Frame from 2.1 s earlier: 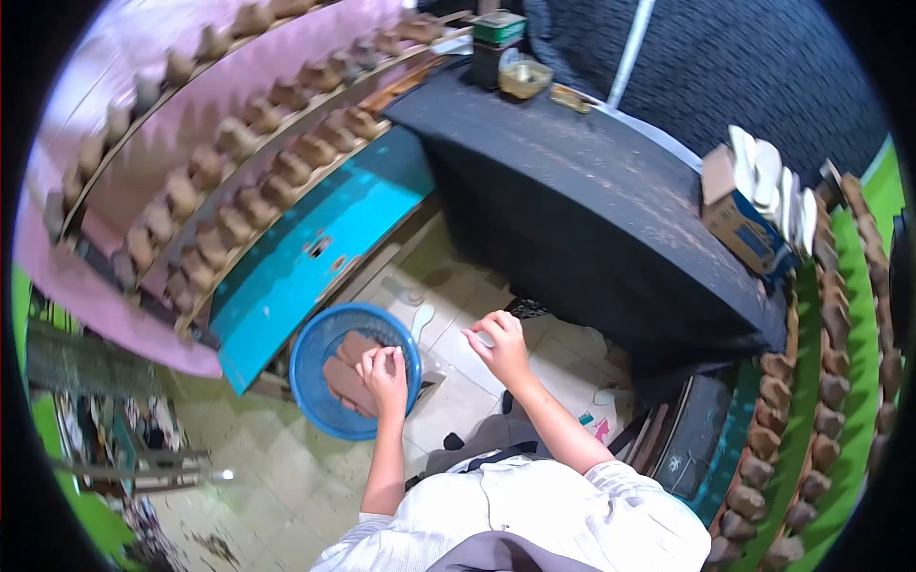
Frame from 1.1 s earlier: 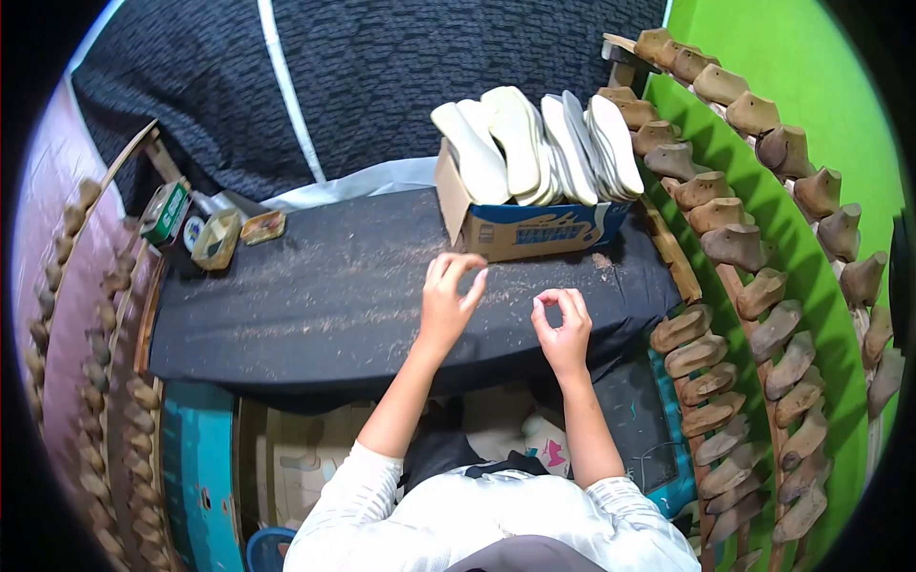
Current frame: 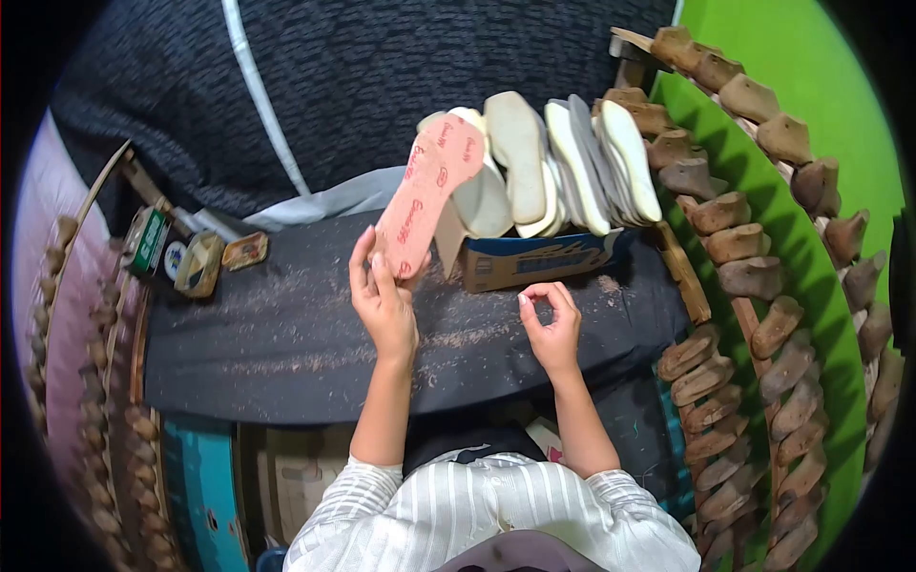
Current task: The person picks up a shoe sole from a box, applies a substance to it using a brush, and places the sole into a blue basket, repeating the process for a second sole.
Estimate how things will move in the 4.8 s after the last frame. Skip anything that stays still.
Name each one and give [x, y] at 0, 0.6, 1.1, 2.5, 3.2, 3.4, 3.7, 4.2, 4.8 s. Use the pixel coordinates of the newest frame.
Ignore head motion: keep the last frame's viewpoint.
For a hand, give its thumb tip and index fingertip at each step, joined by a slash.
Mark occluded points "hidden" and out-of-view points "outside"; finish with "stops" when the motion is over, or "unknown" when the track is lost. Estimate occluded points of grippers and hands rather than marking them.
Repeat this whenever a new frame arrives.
pink insole with red lettering: [424, 193] [348, 325] [259, 321] [188, 325] [190, 315] stops
glue brush with red-tipped handle: [248, 252] [248, 252] [248, 252] [242, 244] [199, 260] [186, 285] [199, 261] [186, 275] [189, 278]
left hand: [376, 256]/[372, 230] [322, 415]/[321, 401] [222, 354]/[247, 332] [170, 335]/[197, 321] [170, 327]/[201, 318] stops
right hand: [519, 300]/[523, 293] [356, 358]/[350, 345] [273, 353]/[275, 340] [228, 250]/[230, 241] [180, 277]/[179, 263] [169, 297]/[165, 281] [180, 278]/[181, 264] [167, 291]/[166, 276] [172, 296]/[168, 278]

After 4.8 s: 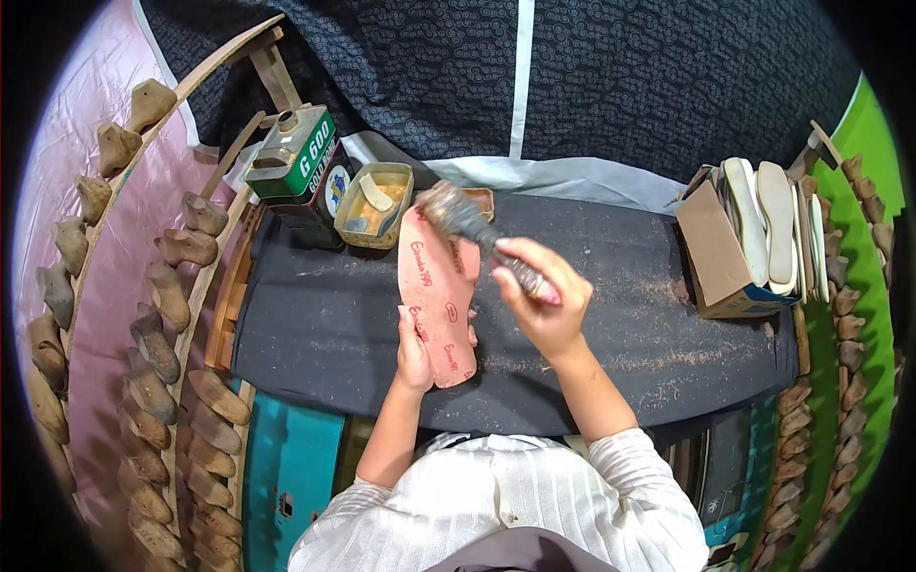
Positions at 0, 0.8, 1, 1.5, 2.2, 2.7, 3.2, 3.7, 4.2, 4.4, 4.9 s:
pink insole with red lettering: [441, 292] [440, 292] [431, 286] [446, 286] [450, 280] [450, 277] [444, 267] [437, 265] [446, 267] [440, 265] [430, 263]
glue brush with red-tipped handle: [488, 242] [483, 258] [482, 293] [480, 272] [496, 311] [474, 290] [466, 298] [462, 312] [479, 300] [472, 319] [478, 328]
left hand: [393, 304]/[459, 297] [389, 303]/[456, 293] [384, 300]/[450, 290] [398, 296]/[460, 287] [406, 290]/[460, 278] [405, 288]/[454, 271] [400, 280]/[453, 266] [398, 280]/[448, 265] [401, 282]/[456, 279] [394, 280]/[448, 271] [386, 281]/[443, 268]
right hand: [493, 274]/[505, 244] [495, 278]/[504, 257] [493, 295]/[497, 275] [486, 287]/[492, 269] [484, 308]/[492, 286] [474, 306]/[481, 285] [471, 311]/[478, 291] [471, 322]/[476, 302] [484, 310]/[492, 295] [481, 322]/[486, 308] [484, 328]/[486, 312]

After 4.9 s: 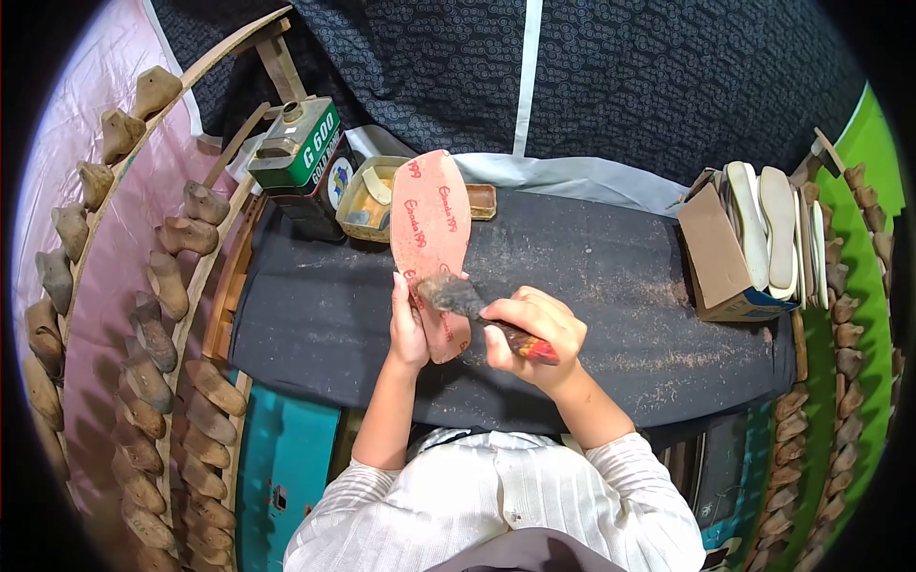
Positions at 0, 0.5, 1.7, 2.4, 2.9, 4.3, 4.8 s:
pink insole with red lettering: [432, 256] [416, 254] [385, 272] [394, 270] [393, 273] [389, 262] [389, 265]
glue brush with red-tipped handle: [484, 315] [487, 298] [488, 176] [468, 223] [474, 239] [464, 248] [460, 265]
left hand: [388, 273]/[445, 261] [373, 270]/[426, 253] [347, 287]/[403, 268] [347, 287]/[410, 272] [350, 289]/[410, 273] [347, 281]/[407, 263] [347, 280]/[405, 262]
right hand: [485, 321]/[488, 305] [497, 305]/[495, 292] [490, 182]/[495, 172] [469, 246]/[480, 222] [473, 256]/[480, 238] [468, 272]/[479, 254] [466, 281]/[471, 265]

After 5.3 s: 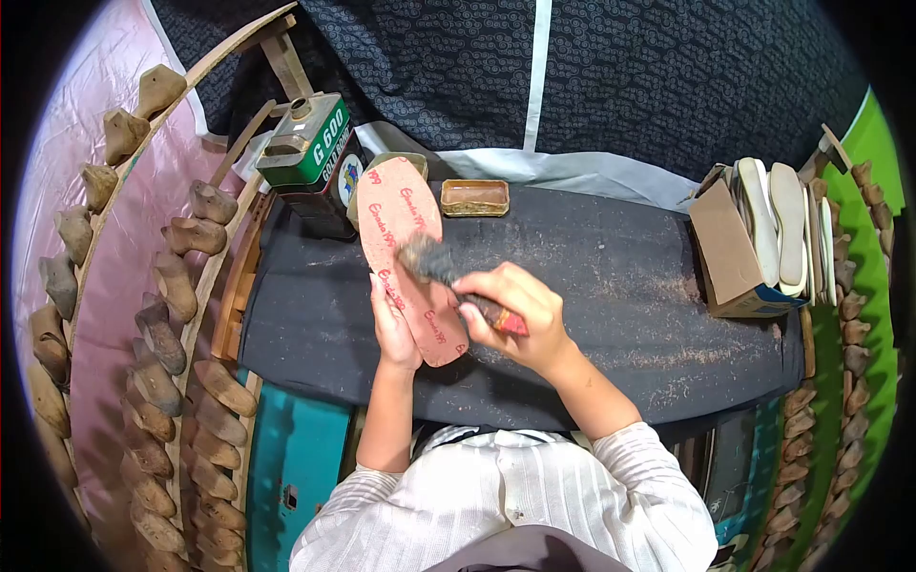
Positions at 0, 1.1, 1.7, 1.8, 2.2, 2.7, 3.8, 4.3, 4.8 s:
pink insole with red lettering: [409, 262] [406, 256] [409, 257] [411, 258] [406, 255] [405, 252] [376, 248] [373, 240] [372, 239]
glue brush with red-tipped handle: [459, 285] [463, 315] [447, 292] [446, 298] [439, 302] [447, 311] [458, 349] [466, 342] [454, 323]
left hand: [365, 276]/[410, 251] [370, 274]/[417, 256] [371, 279]/[416, 254] [371, 278]/[417, 254] [367, 276]/[416, 255] [371, 275]/[424, 257] [346, 272]/[397, 243] [343, 263]/[399, 233] [342, 264]/[395, 233]
right hand: [462, 308]/[466, 286] [460, 337]/[462, 316] [455, 324]/[455, 305] [454, 326]/[452, 306] [451, 336]/[451, 315] [459, 339]/[455, 319] [462, 360]/[457, 345] [469, 359]/[463, 340] [464, 353]/[459, 334]

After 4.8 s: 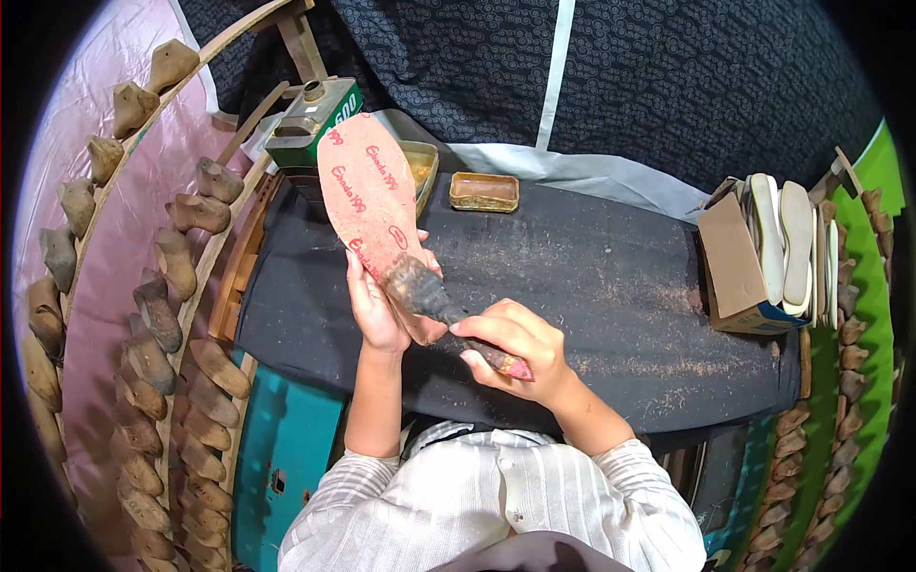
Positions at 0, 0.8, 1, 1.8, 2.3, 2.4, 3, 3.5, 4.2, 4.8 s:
pink insole with red lettering: [379, 227] [364, 247] [354, 252] [369, 233] [373, 234] [372, 238] [370, 238] [364, 236] [369, 232] [359, 226]
glue brush with red-tipped handle: [458, 319] [503, 186] [501, 190] [447, 267] [449, 269] [445, 282] [460, 304] [477, 339] [477, 324] [503, 350]
left hand: [347, 251]/[403, 222] [330, 266]/[379, 235] [321, 272]/[369, 241] [333, 253]/[374, 221] [331, 256]/[376, 220] [329, 258]/[372, 218] [332, 255]/[377, 221] [329, 254]/[380, 223] [332, 246]/[383, 217] [327, 242]/[377, 210]
right hand: [466, 350]/[463, 331] [505, 183]/[511, 181] [498, 185]/[505, 183] [460, 288]/[457, 263] [458, 303]/[458, 277] [458, 309]/[456, 286] [470, 323]/[466, 307] [483, 352]/[479, 338] [488, 350]/[487, 335] [508, 366]/[505, 349]

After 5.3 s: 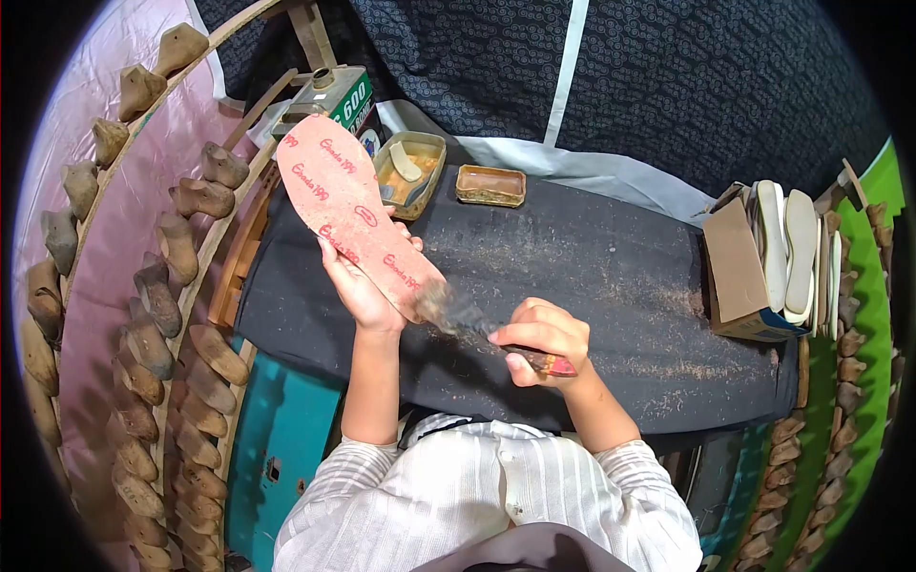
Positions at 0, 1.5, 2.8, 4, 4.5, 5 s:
pink insole with red lettering: [353, 219] [363, 228] [337, 225] [347, 227] [357, 222] [423, 232]
glue brush with red-tipped handle: [490, 333] [477, 335] [484, 345] [488, 329] [495, 326] [544, 251]
left hand: [322, 238]/[370, 199] [335, 255]/[380, 215] [306, 250]/[360, 207] [317, 250]/[378, 212] [327, 244]/[381, 206] [372, 246]/[447, 234]
right hand: [491, 351]/[489, 334] [481, 349]/[475, 333] [493, 362]/[491, 351] [499, 351]/[501, 337] [508, 350]/[507, 335] [549, 288]/[558, 262]

